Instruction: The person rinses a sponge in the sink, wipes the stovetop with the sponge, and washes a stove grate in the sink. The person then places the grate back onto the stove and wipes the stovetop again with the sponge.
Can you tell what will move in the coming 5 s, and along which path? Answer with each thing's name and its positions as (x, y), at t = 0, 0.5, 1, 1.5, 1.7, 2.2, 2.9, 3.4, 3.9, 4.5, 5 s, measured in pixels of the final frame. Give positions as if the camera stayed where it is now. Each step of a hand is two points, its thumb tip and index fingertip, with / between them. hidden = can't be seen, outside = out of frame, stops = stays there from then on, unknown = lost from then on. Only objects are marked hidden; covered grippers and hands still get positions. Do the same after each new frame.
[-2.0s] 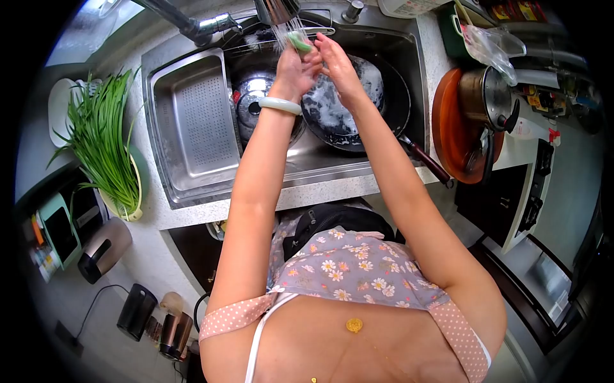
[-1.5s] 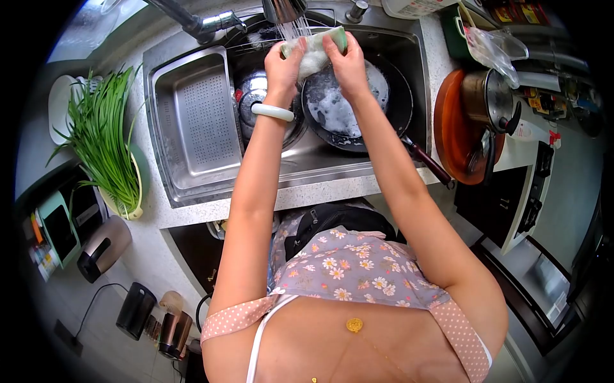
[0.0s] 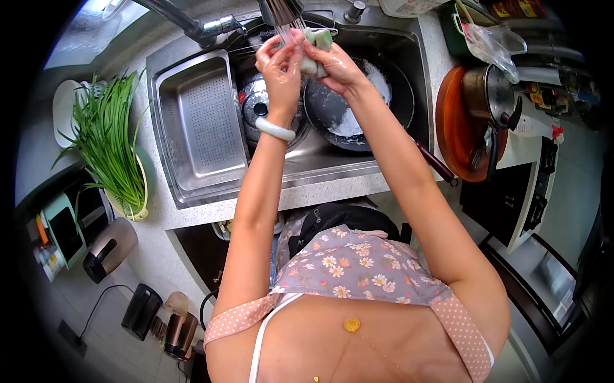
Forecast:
light green sponge cloth: (316, 52) (311, 45) (301, 40) (288, 46) (305, 47) (306, 36) (290, 45) (279, 38) (296, 47) (313, 51) (339, 72)
left hand: (299, 50)/(288, 41) (266, 46)/(287, 34) (251, 60)/(275, 49) (272, 38)/(299, 27) (294, 31)/(302, 26) (288, 34)/(300, 28) (256, 39)/(258, 34) (278, 41)/(313, 33) (260, 54)/(275, 50) (213, 40)/(240, 24) (223, 50)/(237, 40)
right hand: (306, 42)/(300, 32) (327, 19)/(303, 28) (305, 30)/(298, 32) (298, 38)/(293, 22) (332, 21)/(327, 9) (307, 36)/(303, 28) (295, 22)/(276, 25) (283, 22)/(271, 24) (316, 23)/(289, 27) (319, 32)/(297, 25) (381, 40)/(386, 60)

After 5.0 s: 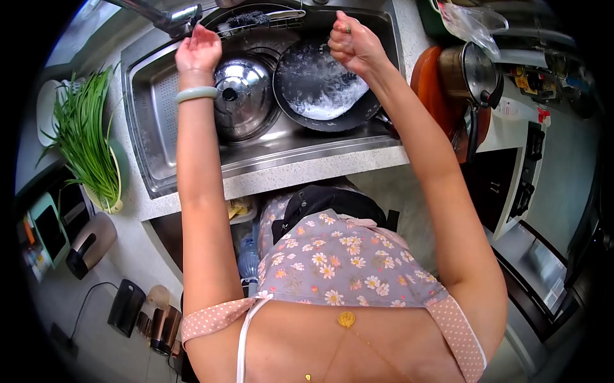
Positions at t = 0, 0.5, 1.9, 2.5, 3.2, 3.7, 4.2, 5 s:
light green sponge cloth: (296, 48) (323, 69) hidden hidden hidden hidden (518, 211) (521, 198)
chrome faucet lever handle: (196, 15) (219, 15) hidden hidden hidden hidden hidden hidden
left hand: (190, 38)/(203, 27) (294, 29)/(318, 33) unknown
right hand: (340, 13)/(346, 32) (322, 38)/(311, 48) (540, 46)/outside (368, 313)/(348, 297) (497, 320)/(499, 309) (540, 240)/(541, 234) (521, 215)/(517, 209) (518, 196)/(522, 195)

